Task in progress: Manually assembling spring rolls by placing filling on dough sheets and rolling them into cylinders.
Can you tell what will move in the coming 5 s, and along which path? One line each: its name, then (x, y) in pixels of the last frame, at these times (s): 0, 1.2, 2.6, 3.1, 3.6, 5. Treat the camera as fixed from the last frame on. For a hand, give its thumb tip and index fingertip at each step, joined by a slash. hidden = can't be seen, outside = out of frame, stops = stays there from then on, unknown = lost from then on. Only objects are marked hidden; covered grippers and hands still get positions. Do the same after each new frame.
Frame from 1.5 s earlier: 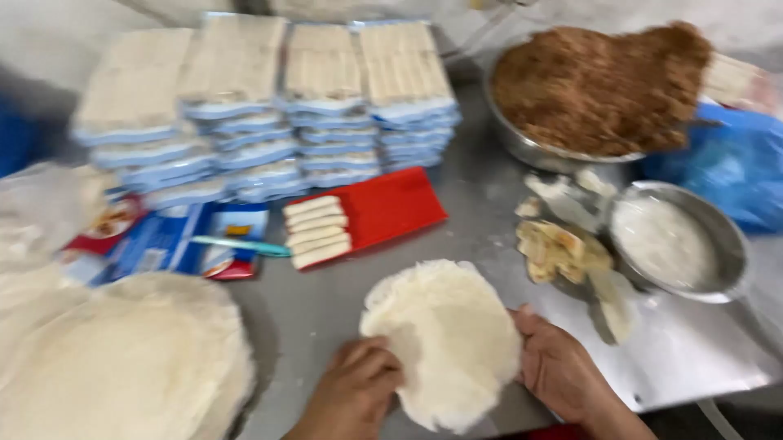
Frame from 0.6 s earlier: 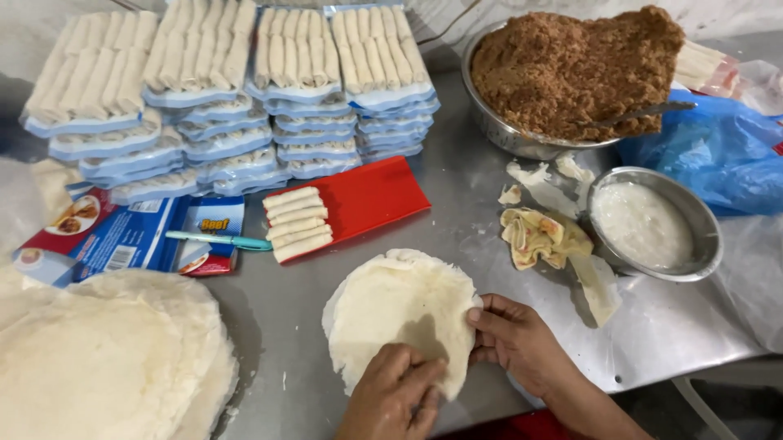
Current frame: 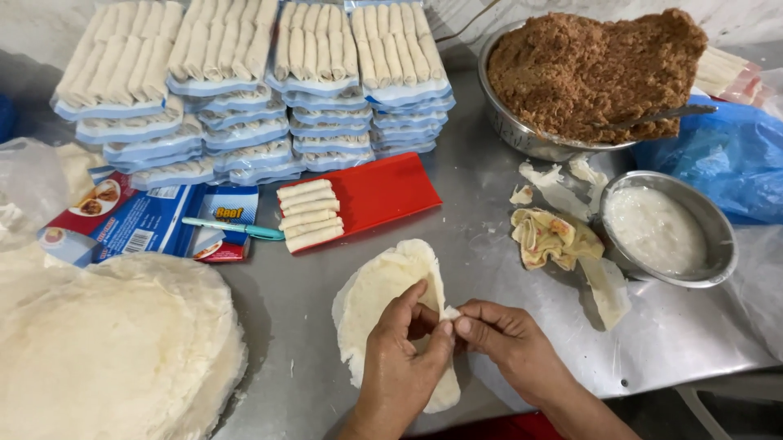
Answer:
small stack of round dough wrappers: (389, 315) (390, 314) (259, 368) (258, 287) stops
dough wrapper / spring roll: hidden (460, 318) (565, 227) (480, 363) (411, 302) (411, 302)
metal fork: (656, 117) (656, 117) (656, 117) (656, 117) (656, 117) (615, 113)
left hand: (447, 326)/(424, 279) (396, 308)/(413, 293) (262, 399)/(268, 382) unknown
right hand: (459, 322)/(446, 329) (484, 309)/(470, 319) (590, 263)/(581, 228) (526, 351)/(506, 325) (607, 225)/(623, 206) (654, 122)/(650, 117)

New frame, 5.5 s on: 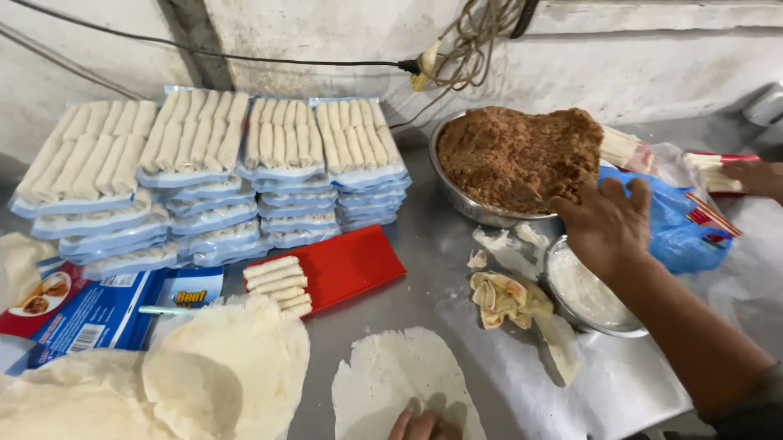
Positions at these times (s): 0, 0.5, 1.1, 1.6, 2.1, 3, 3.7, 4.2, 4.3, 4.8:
dough wrapper / spring roll: (404, 391) (404, 391) (404, 391) (404, 391) (422, 407) (411, 396) (397, 430) (412, 431) (411, 427) (396, 422)
metal fork: (548, 203) (537, 244) (457, 414) (487, 386) (540, 196) (583, 214) stops
portion of brown meat filling: hidden (492, 250) (430, 434) (426, 436) hidden hidden hidden hidden hidden hidden
right hand: (581, 219)/(560, 217) (571, 243)/(551, 244) (515, 386)/(469, 400) (521, 356)/(492, 370) (569, 220)/(559, 205) (462, 426)/(441, 399) outside (539, 328)/(541, 292) (555, 306)/(563, 282) outside/(391, 376)

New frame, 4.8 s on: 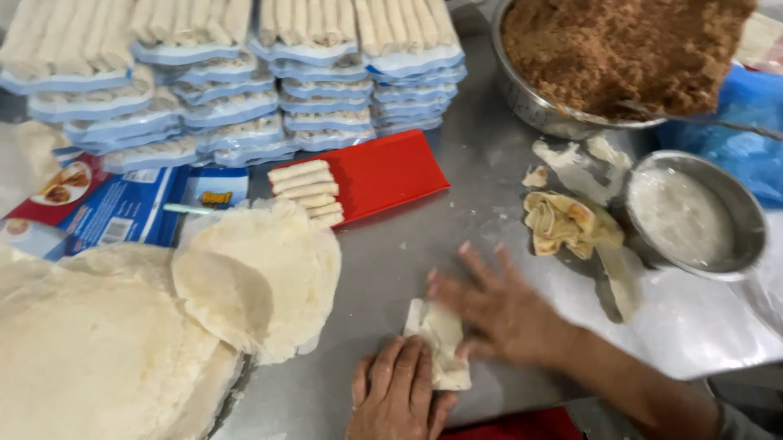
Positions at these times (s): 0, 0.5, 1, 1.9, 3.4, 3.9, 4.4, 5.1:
small stack of round dough wrappers: (258, 280) (258, 280) (258, 280) (258, 280) (258, 280) (258, 280) (255, 275) (329, 290)
dough wrapper / spring roll: (438, 345) (446, 373) (437, 341) (437, 334) (449, 302) (394, 193) (379, 194) (373, 194)
left hand: (456, 394)/(429, 352) (453, 390)/(428, 350) (432, 386)/(434, 366) (423, 370)/(427, 349) (435, 310)/(438, 285) (357, 247)/(326, 193) (375, 266)/(313, 209) (350, 328)/(360, 316)
right hand: (459, 363)/(430, 293) (432, 375)/(399, 311) (456, 395)/(451, 366) (450, 370)/(442, 350) (454, 312)/(445, 290) (420, 196)/(400, 189) (404, 188)/(380, 181) (412, 307)/(393, 250)

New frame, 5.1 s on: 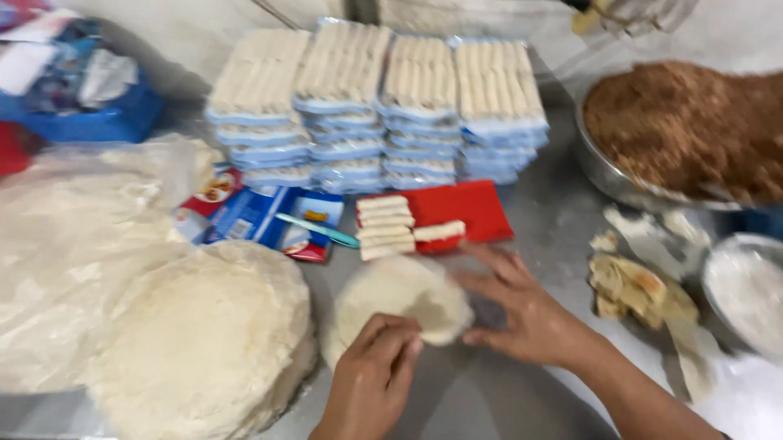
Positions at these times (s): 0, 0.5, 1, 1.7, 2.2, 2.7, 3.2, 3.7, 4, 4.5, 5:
small stack of round dough wrappers: (394, 306) (485, 329) (472, 310) (468, 320) (470, 349) (485, 378) (481, 387) (508, 399) (433, 336) (344, 312) (344, 312)
dough wrapper / spring roll: hidden hidden (534, 318) (525, 335) (519, 358) (523, 407) (543, 402) (548, 408) (549, 353) (525, 413) (491, 342)
left hand: (412, 339)/(420, 332) (496, 320)/(488, 277) (503, 354)/(512, 353) (489, 339)/(502, 331) (474, 336)/(474, 330) (502, 386)/(499, 337) (476, 378)/(506, 361) (498, 372)/(518, 348) (373, 316)/(375, 308) (503, 380)/(514, 365) (438, 392)/(462, 368)
right hand: (466, 333)/(456, 280) (541, 342)/(519, 327) (526, 350)/(514, 345) (529, 350)/(521, 338) (525, 348)/(519, 345) (514, 360)/(505, 359) (538, 359)/(527, 351) (543, 378)/(530, 342) (580, 325)/(565, 314) (534, 398)/(527, 377) (565, 406)/(555, 387)

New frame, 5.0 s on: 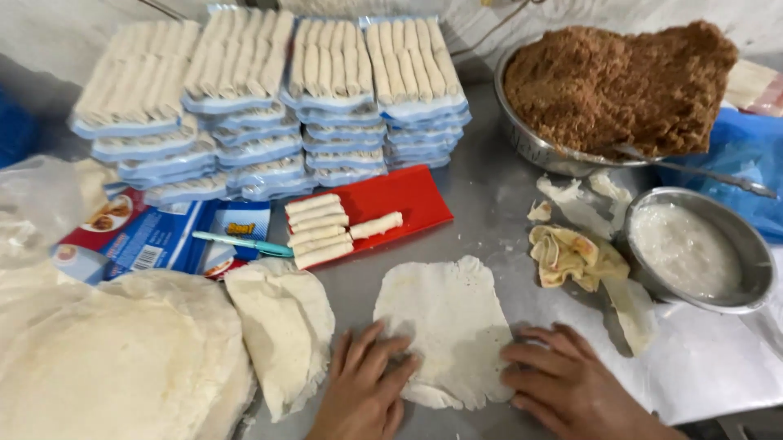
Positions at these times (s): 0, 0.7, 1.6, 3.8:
metal fork: (694, 171) (694, 171) (694, 171) (658, 137)
left hand: (394, 395)/(415, 366) (420, 409)/(396, 420) (416, 410)/(403, 411) (398, 377)/(370, 335)
right hand: (520, 384)/(509, 367) (639, 247)/(640, 240) (406, 336)/(401, 278) (679, 141)/(655, 131)

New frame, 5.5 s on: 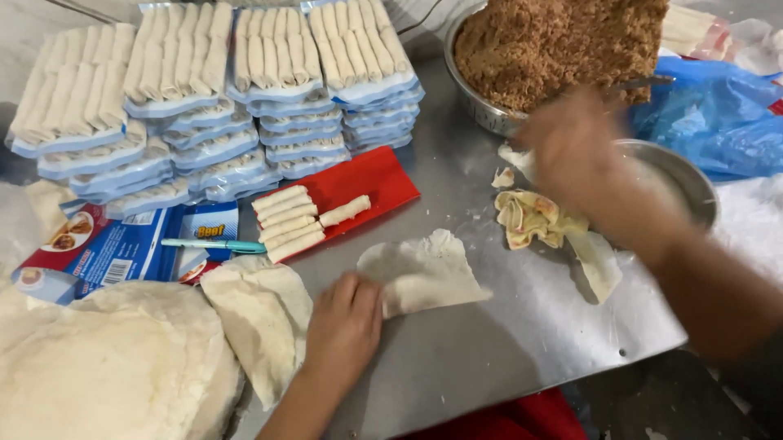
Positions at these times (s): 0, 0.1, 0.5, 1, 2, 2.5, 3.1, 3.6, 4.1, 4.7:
dough wrapper / spring roll: (422, 276) (427, 275) (414, 284) (410, 272) (410, 316) (415, 319) (410, 318) (422, 303) (414, 277) (368, 182)
left hand: (376, 302)/(374, 300) (374, 291)/(378, 280) (377, 322)/(380, 312) (369, 312)/(373, 297) (431, 370)/(430, 339) (439, 369)/(436, 340) (405, 372)/(404, 348) (402, 295)/(397, 278) (394, 260)/(388, 248) (325, 228)/(300, 192)
right hand: (560, 160)/(541, 157) (481, 230)/(452, 219) (451, 305)/(437, 299) (475, 279)/(462, 280) (439, 343)/(412, 294) (414, 323)/(384, 278) (422, 339)/(415, 333) (427, 278)/(431, 277) (422, 258)/(425, 248) (393, 181)/(370, 177)

